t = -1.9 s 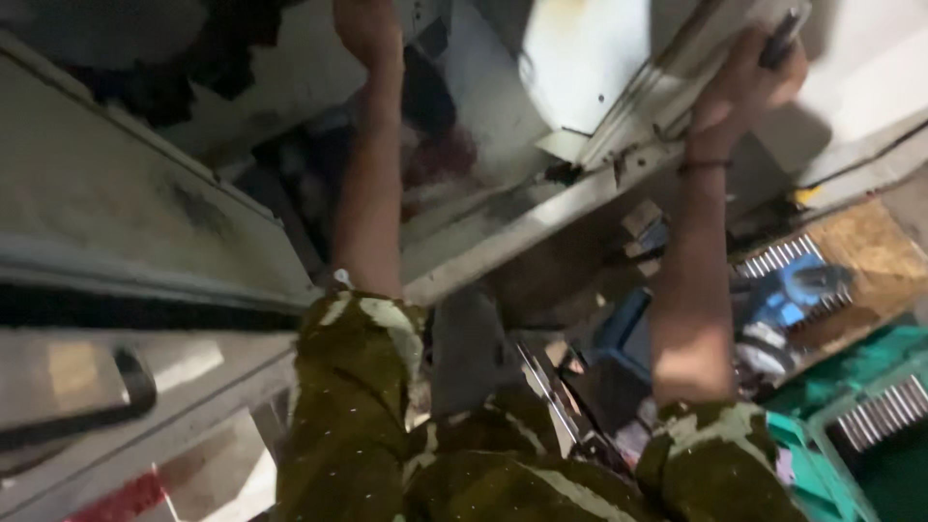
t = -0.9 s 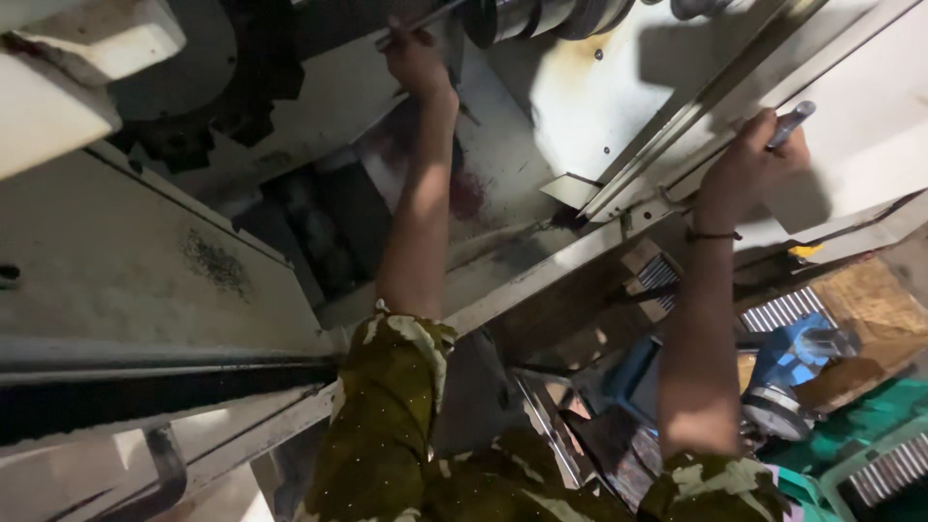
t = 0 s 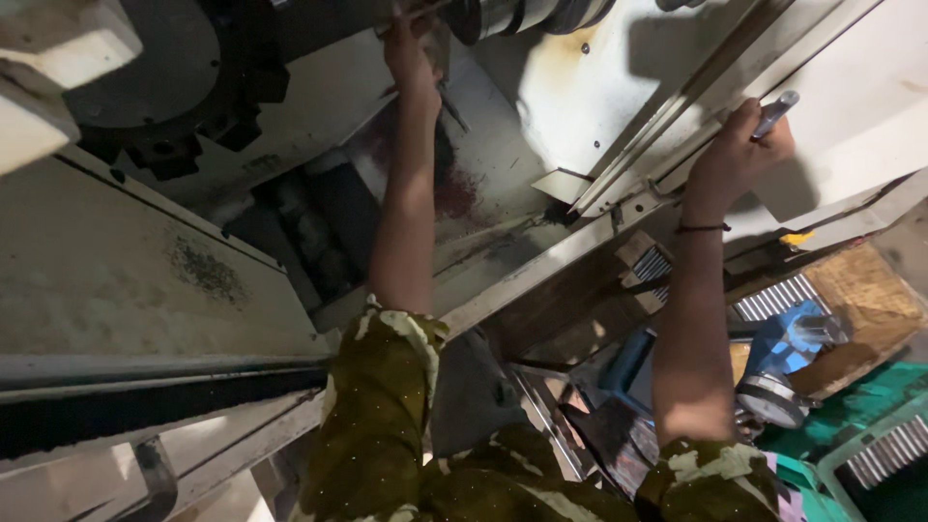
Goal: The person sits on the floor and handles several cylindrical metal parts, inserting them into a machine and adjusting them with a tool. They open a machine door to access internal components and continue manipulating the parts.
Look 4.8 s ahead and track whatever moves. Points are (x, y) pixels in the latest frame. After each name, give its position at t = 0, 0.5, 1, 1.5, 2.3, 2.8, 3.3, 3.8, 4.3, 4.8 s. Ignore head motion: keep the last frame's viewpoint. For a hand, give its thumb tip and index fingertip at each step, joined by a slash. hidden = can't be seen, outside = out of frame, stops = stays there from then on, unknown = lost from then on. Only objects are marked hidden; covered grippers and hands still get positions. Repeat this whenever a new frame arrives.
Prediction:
stepped steel pin: (773, 116) (766, 110) (773, 106) (772, 90) (769, 88) (754, 94) (715, 142) (519, 257) (402, 369) (414, 388)
stepped steel pin: (448, 107) hidden hidden hidden hidden hidden hidden (241, 458) hidden hidden
stepped steel pin: (420, 13) (435, 8) (427, 6) outside (427, 8) outside outside hidden hidden hidden
white sliding machine door with windows: (102, 479) (102, 479) (102, 479) (102, 479) (102, 479) (102, 479) (102, 479) (102, 479) outside (115, 410)
white sliding machine door with windows: (841, 99) (837, 91) (845, 89) (834, 76) (826, 68) (831, 71) (884, 64) (594, 444) outside outside
left hand: (396, 17)/(424, 24) (415, 8)/(402, 12) (418, 31)/(403, 8) (431, 32)/outside (432, 44)/(404, 15) (434, 35)/(409, 0) (463, 25)/outside (241, 410)/(138, 418) outside/(74, 500) (280, 452)/(335, 402)
right hand: (752, 101)/(733, 127) (746, 99)/(733, 126) (754, 90)/(741, 120) (751, 76)/(733, 99) (745, 80)/(736, 112) (731, 84)/(721, 116) (698, 124)/(697, 140) (491, 244)/(490, 249) (370, 353)/(408, 367) (379, 365)/(409, 368)

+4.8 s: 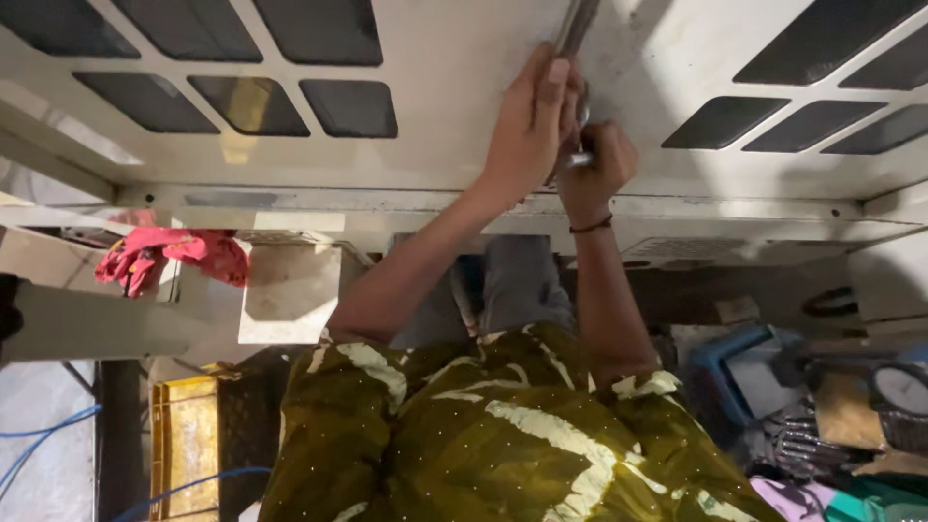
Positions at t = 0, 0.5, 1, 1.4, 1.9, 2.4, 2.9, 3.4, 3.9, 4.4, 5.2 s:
stepped steel pin: (579, 157) (577, 168) (345, 225) (73, 335) outside (175, 275) (525, 235) (545, 246) (547, 246) (569, 243) (677, 222)
stepped steel pin: hidden hidden (272, 213) (229, 232) (177, 254) (128, 275) (489, 221) (508, 217) (497, 210) (520, 226) (618, 169)
white sliding machine door with windows: (326, 94) (304, 99) (312, 130) stops
white sliding machine door with windows: (761, 94) (841, 5) stops
left hand: (558, 66)/(578, 82) (538, 86)/(563, 75) (187, 202)/(225, 143) outside outside (87, 280)/(120, 238) (484, 215)/(510, 198) (508, 202)/(520, 191) (498, 198)/(523, 193) (517, 211)/(555, 205) (674, 187)/(696, 179)
right hand: (572, 120)/(583, 141) (557, 166)/(580, 144) (329, 241)/(328, 220) (80, 354)/(26, 343) (23, 401)/outside (160, 303)/(148, 284) (509, 240)/(501, 233) (562, 250)/(545, 231) (566, 246)/(537, 236) (585, 245)/(557, 235) (708, 230)/(701, 162)

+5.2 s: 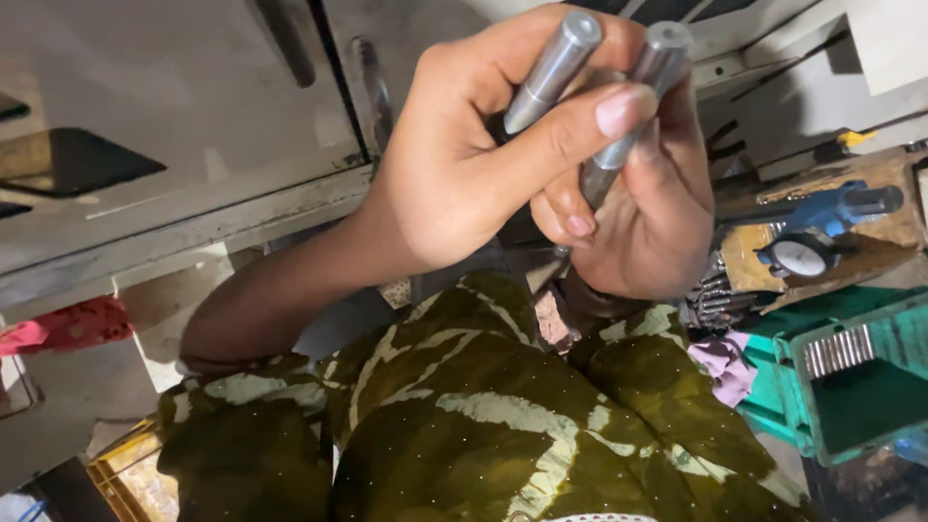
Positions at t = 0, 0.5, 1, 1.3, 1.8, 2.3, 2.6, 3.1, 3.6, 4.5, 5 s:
stepped steel pin: (621, 133) (606, 138) (608, 109) (646, 126) (600, 154) (645, 155) (652, 158) (658, 159) (652, 168) (624, 175) (653, 169)
stepped steel pin: (534, 96) (515, 88) (517, 74) (537, 80) (558, 76) (567, 100) (569, 102) (569, 106) (570, 107) (558, 103) (564, 111)
left hand: (613, 105)/(636, 79) (608, 97)/(606, 81) (607, 89)/(597, 67) outside/(584, 37) (558, 37)/outside (545, 68)/outside (545, 81)/(625, 1) (549, 118)/outside (553, 117)/outside (546, 99)/(603, 2) (526, 79)/outside
right hand: (660, 134)/(633, 45) (641, 148)/(608, 69) (604, 167)/(600, 100) (574, 152)/(581, 132) (540, 169)/(523, 128) (587, 162)/(536, 137) (594, 164)/(536, 144) (601, 169)/(553, 162) (594, 174)/(544, 140) (566, 180)/(542, 131) (593, 168)/(536, 147)

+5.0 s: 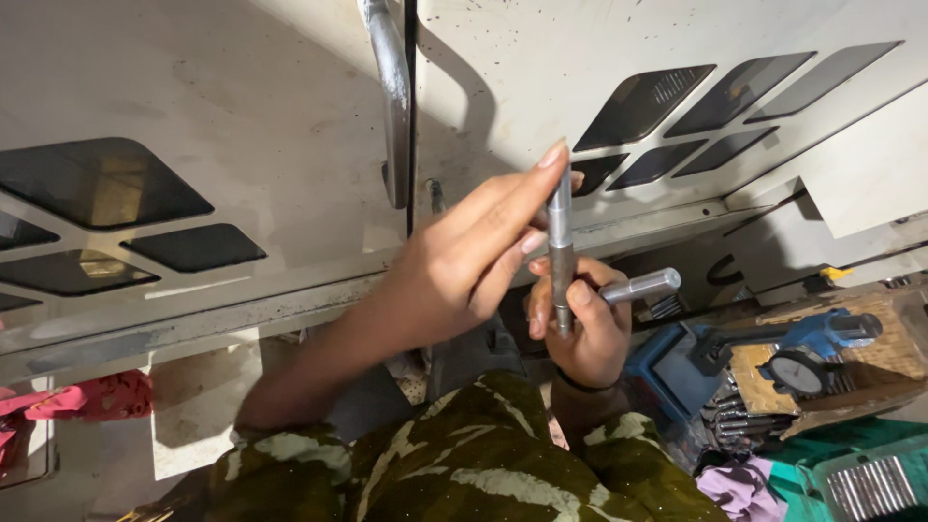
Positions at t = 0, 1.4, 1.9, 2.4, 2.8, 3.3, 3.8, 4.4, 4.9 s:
stepped steel pin: (632, 289) (629, 291) (634, 309) (633, 313) (634, 314) (653, 315) (654, 327) (646, 321) (629, 307)
stepped steel pin: (560, 246) (560, 245) (558, 252) (557, 255) (556, 256) (576, 266) (575, 272) (572, 266) (556, 256)
left hand: (532, 228)/(539, 152) (541, 237)/(551, 154) (525, 227)/(542, 153) (537, 247)/(547, 156) (530, 242)/(542, 161) (513, 227)/(516, 185) (553, 281)/(554, 253) (546, 266)/(555, 249) (537, 260)/(540, 243)
right hand: (585, 286)/(541, 268) (577, 287)/(538, 264) (578, 297)/(544, 267) (576, 301)/(542, 270) (577, 302)/(543, 270) (600, 308)/(551, 279) (602, 318)/(553, 302) (597, 309)/(551, 315) (580, 294)/(545, 300)

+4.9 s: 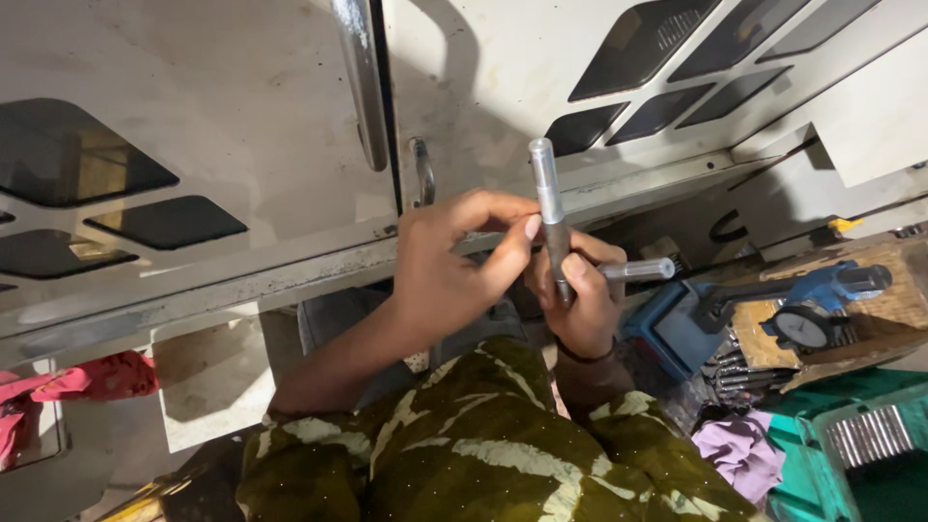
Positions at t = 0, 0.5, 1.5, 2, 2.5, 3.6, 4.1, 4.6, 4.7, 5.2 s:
stepped steel pin: (629, 271) (615, 264) (617, 260) (602, 284) (624, 260) (574, 291) (586, 309) stops
stepped steel pin: (552, 219) (550, 211) (554, 212) (546, 214) (540, 219) (518, 213) (537, 220) stops
left hand: (532, 224)/(534, 206) (532, 217)/(526, 203) (535, 217)/(538, 200) (528, 222)/(531, 205) (520, 229)/(502, 156) (501, 216)/(487, 160) (459, 176)/(451, 142) (511, 223)/(473, 144) (518, 224)/(497, 156) (516, 239)/(533, 200)
right hand: (578, 259)/(542, 267) (561, 252)/(541, 233) (573, 241)/(551, 267) (557, 247)/(543, 237) (571, 248)/(544, 241) (520, 243)/(535, 213) (535, 250)/(556, 222) stops

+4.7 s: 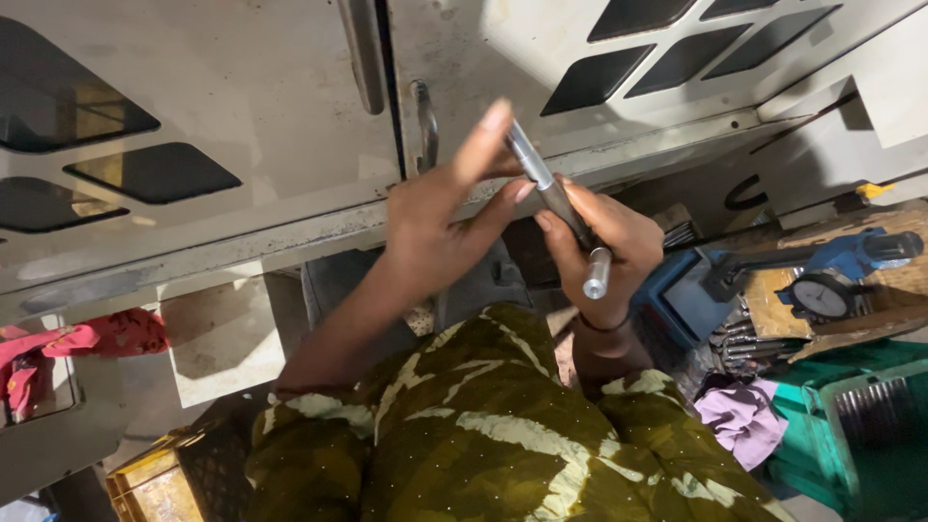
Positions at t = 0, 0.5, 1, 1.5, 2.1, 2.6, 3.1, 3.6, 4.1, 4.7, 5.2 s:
stepped steel pin: (597, 271) (596, 276) (579, 293) (587, 282) (570, 269) (552, 268) (561, 269) (568, 265) (563, 269) (573, 282) (596, 272)
left hand: (528, 186)/(507, 107) (526, 202)/(546, 158) (533, 196)/(548, 167) (533, 188)/(529, 174) (541, 188)/(528, 155) (531, 200)/(517, 169) (526, 188)/(510, 174) (515, 173)/(510, 159) (491, 130)/(494, 112) (520, 193)/(519, 129) (527, 196)/(518, 137)
right hand: (544, 211)/(567, 177) (544, 211)/(568, 178) (547, 216)/(575, 184) (551, 206)/(582, 176) (545, 197)/(572, 165) (537, 201)/(564, 165) (538, 204)/(562, 170) (540, 205)/(559, 171) (546, 207)/(552, 190) (558, 212)/(562, 195) (540, 230)/(567, 189)

